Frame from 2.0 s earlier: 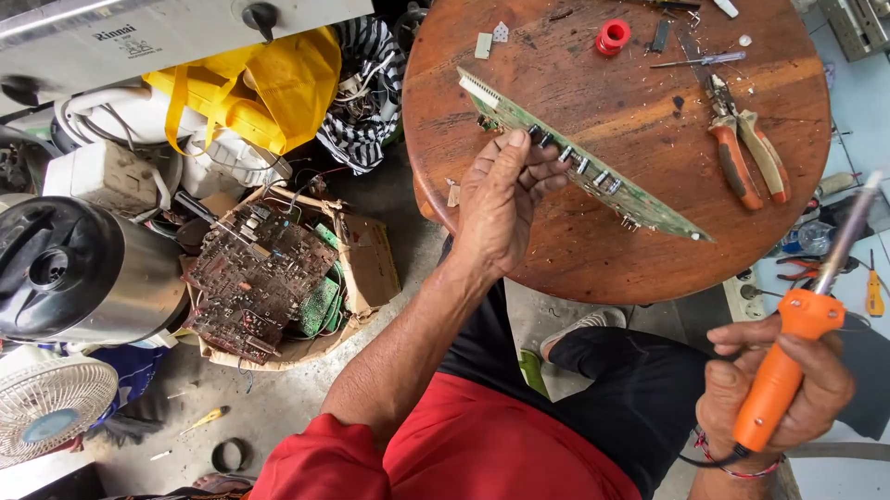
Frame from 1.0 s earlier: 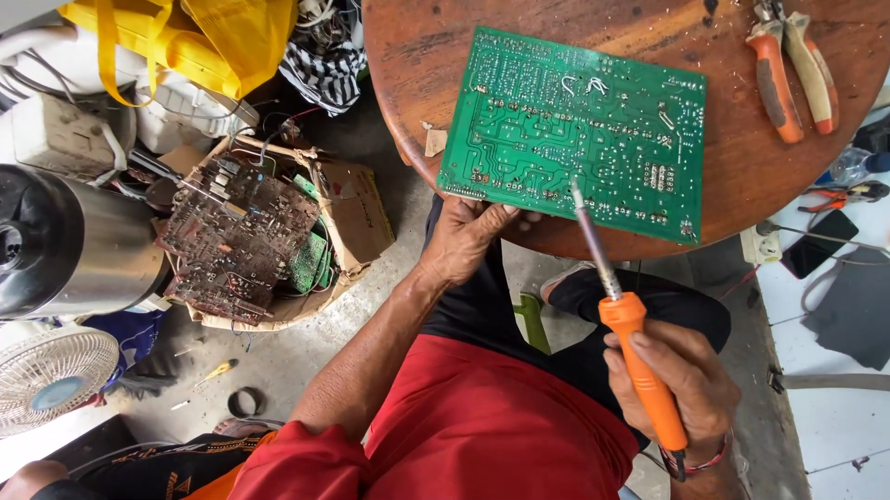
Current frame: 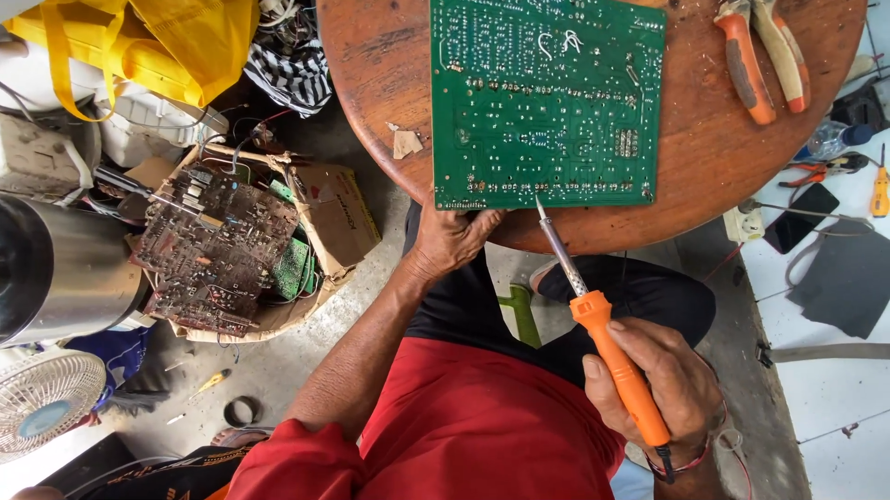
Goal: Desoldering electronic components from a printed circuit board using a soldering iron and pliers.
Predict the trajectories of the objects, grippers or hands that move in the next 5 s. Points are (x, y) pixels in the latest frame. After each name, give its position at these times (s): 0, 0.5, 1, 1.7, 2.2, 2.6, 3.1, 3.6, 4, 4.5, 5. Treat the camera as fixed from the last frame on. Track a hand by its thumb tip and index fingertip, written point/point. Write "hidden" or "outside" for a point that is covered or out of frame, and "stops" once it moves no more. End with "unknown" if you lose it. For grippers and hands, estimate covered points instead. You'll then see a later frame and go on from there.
green printed circuit board: (547, 100) (547, 101) (546, 101) (546, 100) (548, 102) (544, 105) (537, 116) (537, 113) (534, 109) (539, 96) (491, 92)
orange-handled soldering iron: (591, 310) (574, 305) (574, 308) (563, 310) (552, 314) (556, 317) (569, 319) (582, 320) (597, 318) (645, 314) (635, 303)
left hand: (504, 198)/(504, 185) (506, 202)/(502, 187) (507, 203)/(502, 185) (507, 203)/(502, 186) (509, 207)/(503, 189) (517, 211)/(510, 196) (531, 215)/(523, 202) (528, 211)/(519, 197) (526, 204)/(519, 196) (512, 190)/(505, 194) (439, 174)/(435, 165)
right hand: (589, 357)/(618, 328) (571, 346)/(593, 324) (573, 348)/(593, 326) (559, 350)/(577, 330) (542, 356)/(566, 334) (546, 358)/(571, 338) (558, 359)/(584, 343) (571, 358)/(599, 341) (592, 362)/(624, 338) (666, 377)/(678, 338) (636, 354)/(673, 334)

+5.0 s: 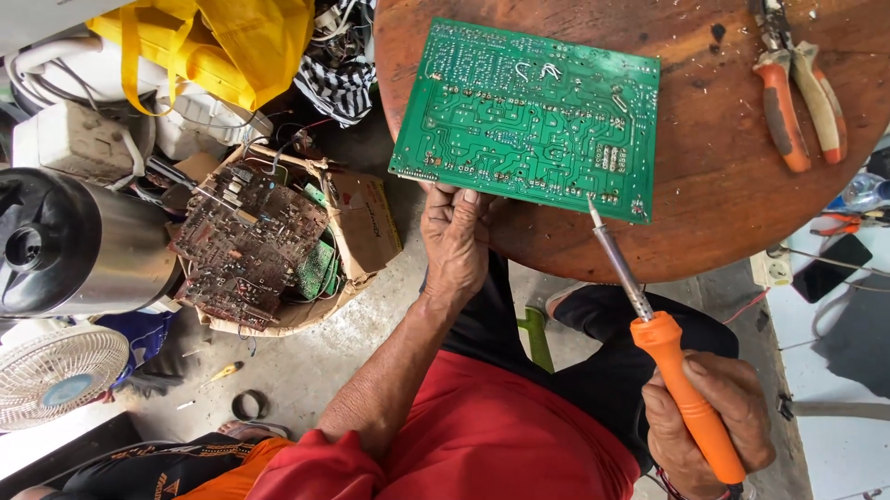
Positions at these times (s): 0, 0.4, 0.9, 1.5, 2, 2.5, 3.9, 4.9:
green printed circuit board: (531, 118) (521, 112) stops
orange-handled soldering iron: (656, 333) (612, 315) (616, 225) (568, 221) (557, 227) (547, 233) (556, 230) (559, 232)
left hand: (473, 191)/(470, 182) (459, 179)/(456, 156) (449, 170)/(451, 152) (423, 192)/(422, 186) (416, 173)/(415, 190) (424, 180)/(428, 186) stops
right hand: (655, 385)/(693, 368) (629, 372)/(662, 338) (647, 274)/(665, 244) (601, 251)/(610, 226) (593, 254)/(598, 231) (582, 260)/(586, 236) (589, 253)/(593, 232) (594, 256)/(598, 233)

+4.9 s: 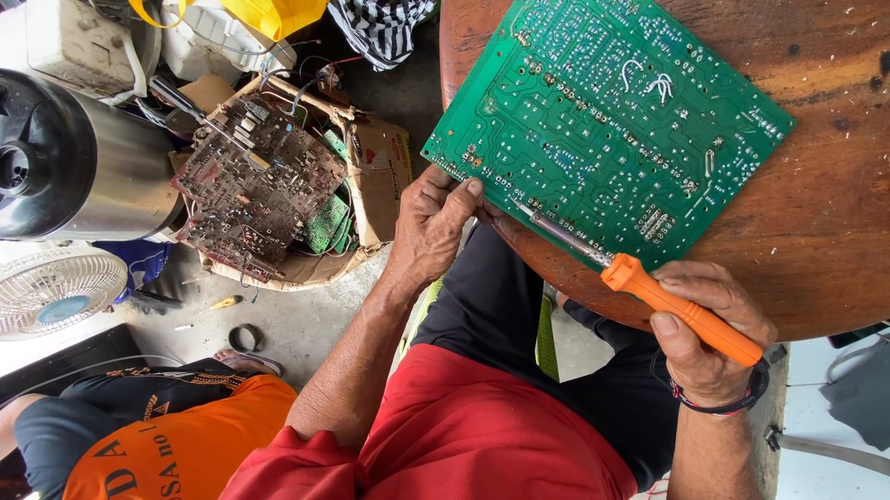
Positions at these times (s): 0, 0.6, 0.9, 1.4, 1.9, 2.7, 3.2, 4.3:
left hand: (475, 183)/(479, 184) (484, 186)/(492, 179) (486, 188)/(491, 188) (486, 188)/(491, 191) (486, 188)/(493, 184) (488, 189)/(473, 205) (486, 189)/(474, 203) (488, 193)/(480, 203)
right hand: (660, 314)/(669, 285) (660, 326)/(669, 300) (660, 328)/(669, 301) (659, 329)/(670, 301) (658, 330)/(669, 303) (655, 325)/(666, 298) stops

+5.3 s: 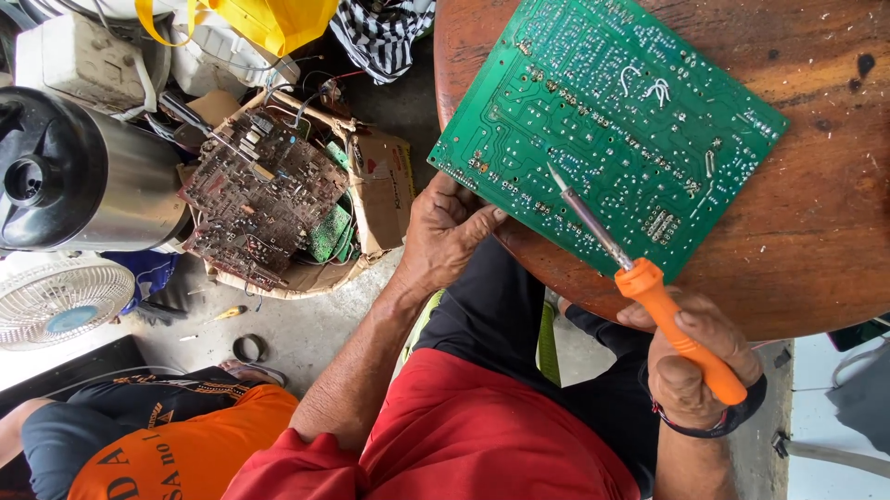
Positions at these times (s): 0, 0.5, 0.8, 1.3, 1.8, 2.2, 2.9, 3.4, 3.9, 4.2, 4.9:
orange-handled soldering iron: (640, 282) (613, 306) (608, 297) (607, 296) (615, 296) (657, 253) (647, 236) (773, 326) (808, 362) (855, 394) (833, 430)
small black capacitor: hidden hidden hidden hidden hidden hidden hidden (544, 306) (640, 414) (653, 430) (660, 446)
left hand: (502, 211)/(490, 166) (498, 210)/(484, 160) (498, 212)/(483, 162) (498, 212)/(484, 162) (498, 211)/(487, 156) (498, 208)/(489, 169) (481, 228)/(474, 201) (537, 321)/(521, 273) (624, 421)/(627, 364) (632, 435)/(635, 377) (631, 435)/(641, 365)
right hand: (675, 367)/(681, 320) (652, 358)/(657, 321) (645, 344)/(647, 312) (642, 342)/(645, 307) (652, 344)/(656, 312) (640, 314)/(661, 288) (619, 294)/(645, 261) (698, 385)/(742, 398) (673, 437)/(774, 439) (703, 456)/(811, 473) (675, 464)/outside

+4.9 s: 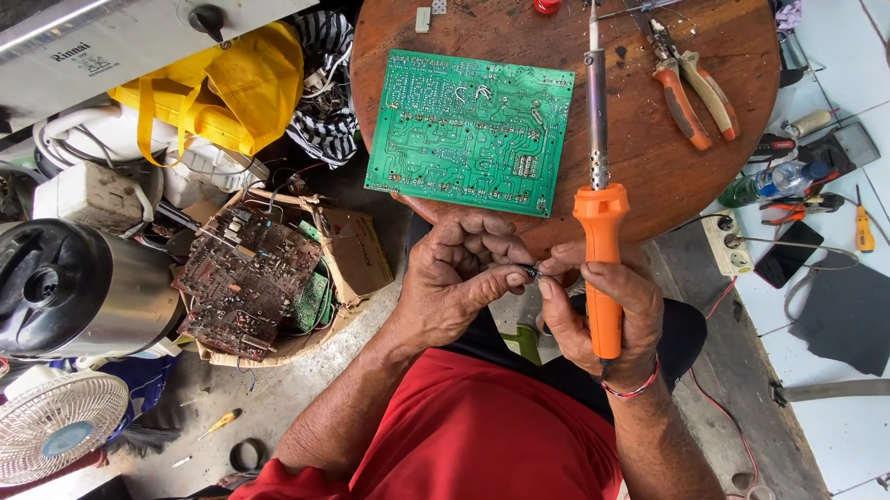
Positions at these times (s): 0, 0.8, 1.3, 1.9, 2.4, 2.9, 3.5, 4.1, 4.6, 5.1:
orange-handled soldering iron: (601, 206) (607, 192) (613, 198) (599, 179) (594, 180) (608, 186) (617, 160) (611, 158) stops
small black capacitor: (530, 271) (538, 274) (541, 280) (539, 272) (533, 272) (526, 259) (513, 246) (503, 238) (501, 239) (472, 212)
left hand: (515, 276)/(505, 226) (514, 280)/(510, 233) (545, 288)/(527, 250) (537, 280)/(531, 249) (535, 278)/(524, 259) (524, 263)/(517, 246) (513, 253)/(501, 237) (505, 242)/(493, 226) (499, 243)/(490, 224) (471, 218)/(463, 210)
right hand: (546, 283)/(589, 265) (563, 281)/(613, 253) (565, 292)/(615, 260) (557, 272)/(609, 224) (557, 269)/(604, 226) (576, 265)/(611, 226) (581, 208)/(597, 187) (574, 201)/(589, 184) stops

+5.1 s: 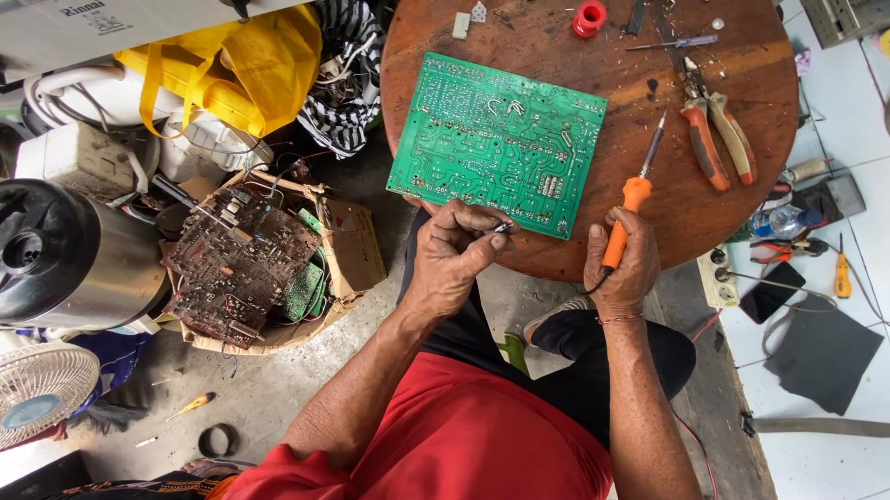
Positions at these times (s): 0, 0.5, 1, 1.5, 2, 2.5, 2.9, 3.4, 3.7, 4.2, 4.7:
orange-handled soldering iron: (637, 189) (635, 191) (637, 191) (638, 191) (636, 191) (634, 192) (632, 192) (630, 195) (623, 189) (601, 173) (630, 177)
small black capacitor: (501, 228) (497, 207) (503, 194) (505, 194) (505, 197) (532, 134) (550, 93) (570, 49) stops
left hand: (501, 236)/(493, 226) (495, 213)/(487, 207) (498, 204)/(500, 186) (499, 201)/(503, 184) (499, 205)/(503, 186) (554, 96)/(553, 87) (595, 42)/(603, 46) (580, 21)/(591, 13) (371, 146)/(369, 139) (395, 170)/(400, 166) (382, 137)/(397, 162)
right hand: (596, 226)/(613, 210) (596, 225)/(614, 211) (598, 225)/(615, 210) (598, 225)/(614, 211) (597, 225)/(613, 210) (595, 229)/(612, 211) (593, 231)/(612, 214) (590, 234)/(611, 217) (581, 230)/(601, 209) (556, 217)/(579, 191) (587, 228)/(616, 217)

